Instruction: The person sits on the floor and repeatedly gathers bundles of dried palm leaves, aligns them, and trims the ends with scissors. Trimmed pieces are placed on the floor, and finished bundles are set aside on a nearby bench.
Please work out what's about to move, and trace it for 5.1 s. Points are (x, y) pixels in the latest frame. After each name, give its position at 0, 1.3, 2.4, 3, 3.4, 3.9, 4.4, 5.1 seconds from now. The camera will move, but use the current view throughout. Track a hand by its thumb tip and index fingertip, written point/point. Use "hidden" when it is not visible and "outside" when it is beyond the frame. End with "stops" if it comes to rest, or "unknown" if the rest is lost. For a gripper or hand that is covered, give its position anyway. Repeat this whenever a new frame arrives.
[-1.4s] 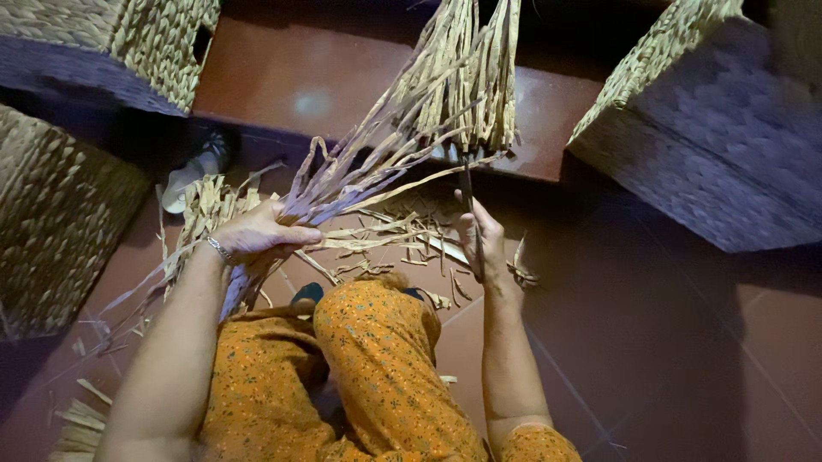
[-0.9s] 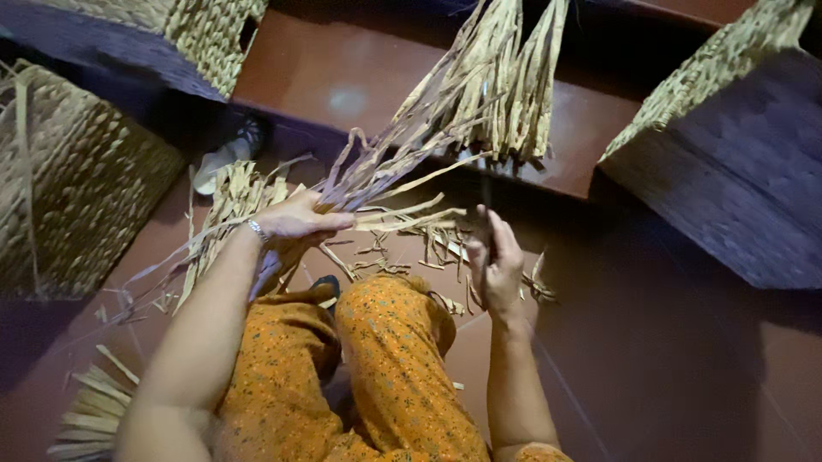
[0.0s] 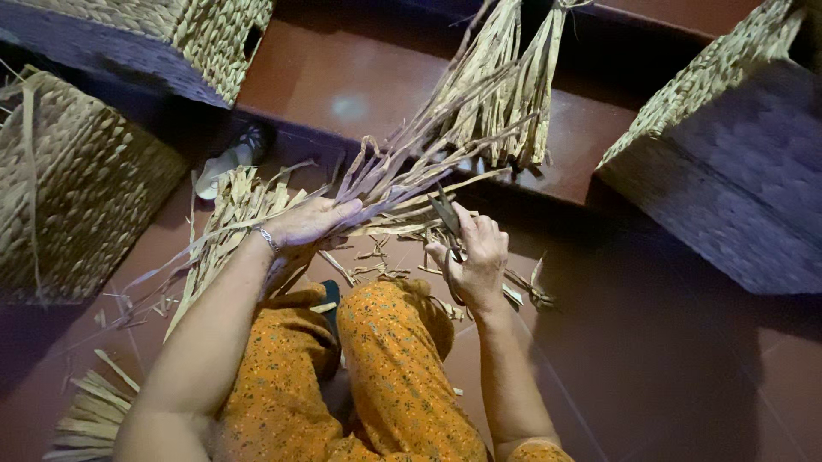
dark metal scissors: (451, 231) (460, 230) (473, 230) (463, 239) (456, 242) (457, 245) (455, 249) (496, 225)
left hand: (357, 206)/(358, 225) (348, 211)/(350, 228) (348, 228)/(331, 244) (350, 226)/(353, 236) (350, 236)/(348, 252) (349, 236)/(343, 251) (350, 238)/(347, 250) (362, 214)/(349, 227)
right hand: (424, 247)/(456, 203) (448, 234)/(453, 212) (473, 228)/(460, 233) (446, 258)/(460, 219) (435, 252)/(450, 233) (439, 260)/(456, 227) (431, 265)/(449, 225) (471, 239)/(499, 205)

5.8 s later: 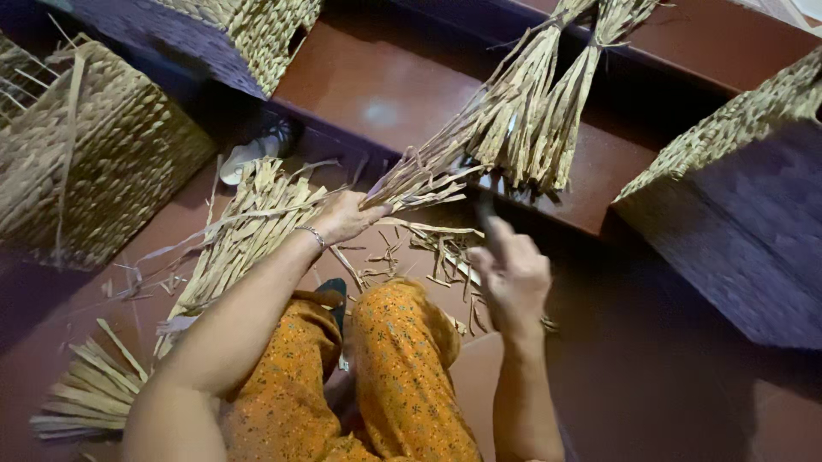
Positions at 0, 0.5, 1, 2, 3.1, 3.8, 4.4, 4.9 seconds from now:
dark metal scissors: (491, 231) (447, 222) (444, 221) (506, 220) (515, 208) (530, 210) (576, 221) (547, 220)
bundle of dried palm leaves: (375, 199) (392, 208) (392, 210) (375, 208) (376, 222) (378, 227) (365, 212) (360, 215)
left hand: (391, 210)/(373, 220) (408, 223)/(386, 227) (405, 224)/(383, 231) (385, 209)/(379, 223) (386, 237)/(375, 246) (386, 242)/(380, 245) (371, 224)/(353, 245) (366, 238)/(360, 247)
right hand: (469, 246)/(487, 221) (423, 226)/(452, 188) (427, 228)/(438, 207) (510, 215)/(486, 203) (511, 199)/(500, 207) (521, 200)/(518, 197) (596, 221)/(560, 199) (559, 201)/(530, 195)

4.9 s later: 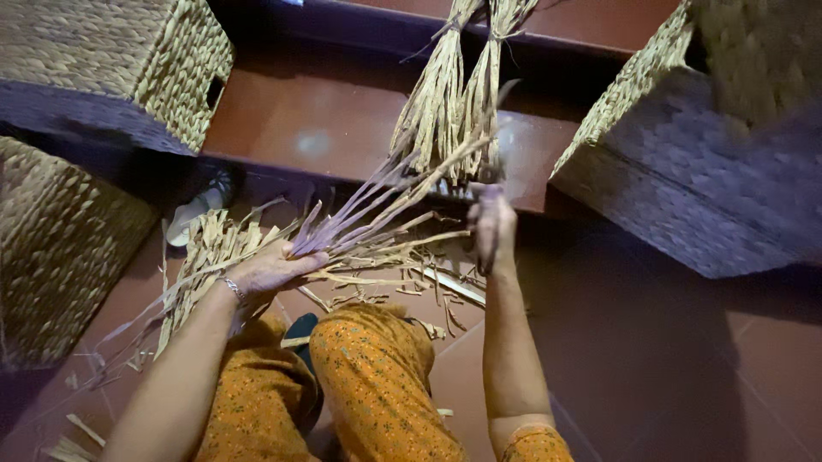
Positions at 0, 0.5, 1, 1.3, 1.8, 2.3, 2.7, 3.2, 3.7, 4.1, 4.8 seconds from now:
dark metal scissors: (491, 205) (485, 223) (474, 217) (472, 217) (456, 224) (474, 212) (487, 203) (503, 228) (506, 225) (495, 235) (442, 252)
bundle of dried palm leaves: (312, 241) (312, 242) (313, 245) (312, 247) (313, 251) (312, 246) (311, 249) (302, 235) stops
left hand: (323, 262)/(320, 272) (322, 263)/(318, 269) (325, 262)/(325, 268) (327, 268)/(324, 276) (328, 272)/(316, 284) (326, 267)/(317, 280) (327, 270)/(306, 284) (315, 250)/(314, 242) (315, 253)/(317, 241) (317, 240)/(317, 246) (315, 245)/(323, 235)
right hand: (495, 185)/(471, 185) (475, 201)/(463, 217) (471, 212)/(448, 201) (475, 207)/(448, 206) (464, 212)/(434, 219) (484, 214)/(453, 198) (483, 199)/(466, 199) (514, 233)/(486, 212) (506, 223)/(488, 221) (497, 237)/(476, 228) (446, 239)/(420, 242)

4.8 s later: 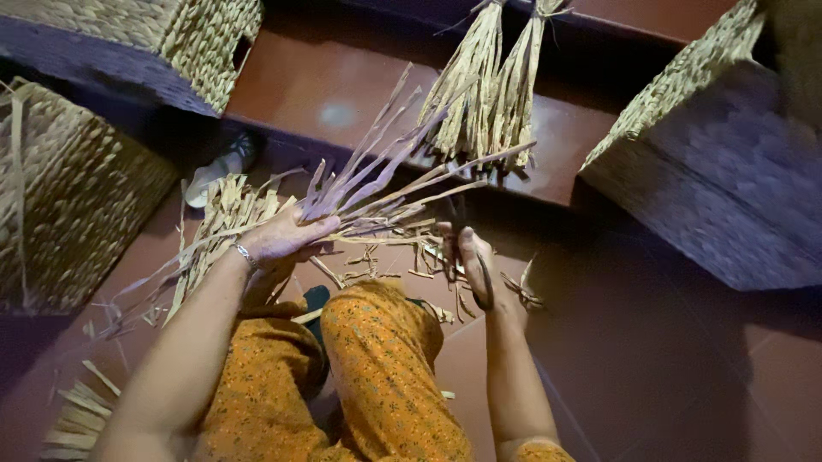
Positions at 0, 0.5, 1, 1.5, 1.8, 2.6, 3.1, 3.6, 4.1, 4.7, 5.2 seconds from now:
dark metal scissors: (462, 241) (460, 219) (461, 289) (486, 351) (477, 347) (477, 359) stops
bundle of dried palm leaves: (319, 209) (320, 215) (274, 195) (197, 199) (234, 192) (585, 340) (582, 436) (584, 421) stops
single wide pale palm leaf: (434, 250) (434, 250) (434, 250) (434, 250) (434, 250) (434, 250) (434, 250) (434, 250) (445, 269) (423, 237) (514, 265)
left hand: (334, 222)/(342, 213) (338, 233)/(339, 230) (312, 218)/(296, 202) (172, 159)/(186, 165) (218, 148)/(232, 152) (432, 263)/(438, 197) (263, 224)/(262, 219) (221, 245)/(215, 236) (213, 268)/(212, 248) (226, 279)/(225, 260) (219, 284)/(216, 266)
right hand: (467, 228)/(439, 228) (464, 212)/(432, 225) (451, 303)/(465, 293) (478, 359)/(489, 342) (457, 326)/(474, 314) (614, 325)/(610, 318) (644, 447)/(628, 435) (602, 439)/(597, 439) (484, 315)/(489, 306) (464, 295)/(463, 294) (578, 322)/(576, 315)

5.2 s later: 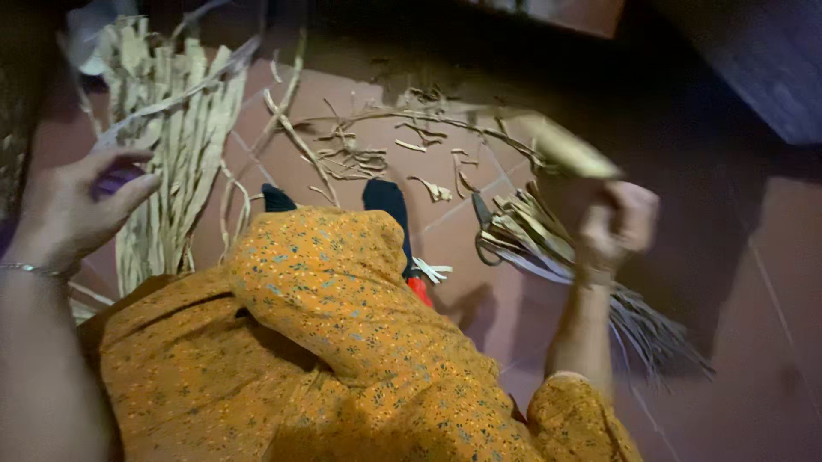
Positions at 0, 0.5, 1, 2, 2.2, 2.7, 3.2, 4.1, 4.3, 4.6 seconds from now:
single wide pale palm leaf: (555, 141) (566, 261) hidden hidden hidden hidden hidden hidden hidden hidden
small bunch of dried palm leaf strips: hidden hidden hidden (269, 96) (269, 96) (320, 129) (326, 105) (377, 145) (403, 122) (413, 122)
left hand: (155, 187)/(143, 162) (172, 181)/(158, 161) (157, 190)/(149, 182) (228, 180)/(221, 175) (274, 163)/(266, 150) (330, 150)/(296, 149) (330, 151)/(335, 149) (348, 201)/(340, 197) (286, 188)/(287, 183) (203, 196)/(201, 198)
right hand: (609, 195)/(609, 188) (571, 259)/(562, 253) (462, 259)/(469, 259) (438, 103)/(452, 78) (404, 133)/(406, 123) (331, 178)/(331, 168) (324, 124)/(320, 114) (413, 59)/(401, 64) (496, 26)/(474, 43) (537, 5)/(513, 25)

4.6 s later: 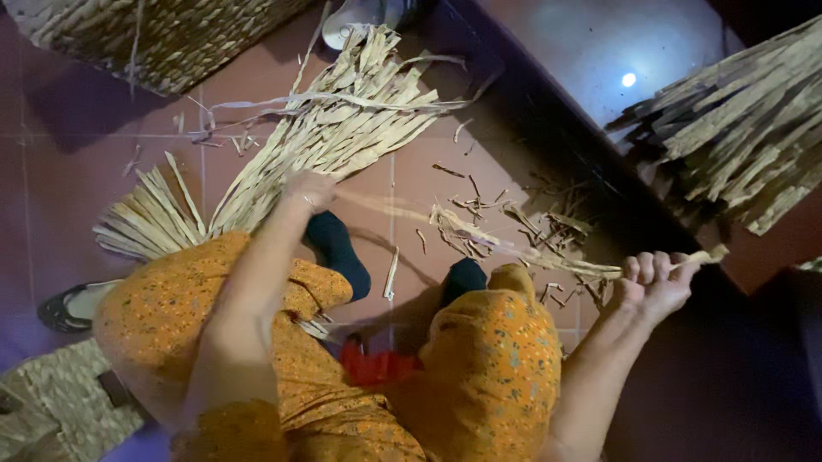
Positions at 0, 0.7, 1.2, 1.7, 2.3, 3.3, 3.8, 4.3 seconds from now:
small bunch of dried palm leaf strips: (546, 261) (494, 263) (487, 250) (489, 262) (465, 271) (479, 235) (482, 232) (477, 237)
left hand: (334, 193)/(329, 191) (383, 132)/(387, 110) (426, 262)/(435, 248) (417, 270)/(417, 265) (383, 172)/(358, 136) (429, 229)/(427, 220) (443, 221)/(442, 212) (463, 228)/(458, 231)
right hand: (711, 255)/(681, 254) (561, 210)/(544, 213) (549, 206)/(533, 193) (551, 214)/(538, 213) (537, 219)/(522, 224) (535, 200)/(521, 189) (532, 201)/(525, 200) (536, 205)/(525, 207)

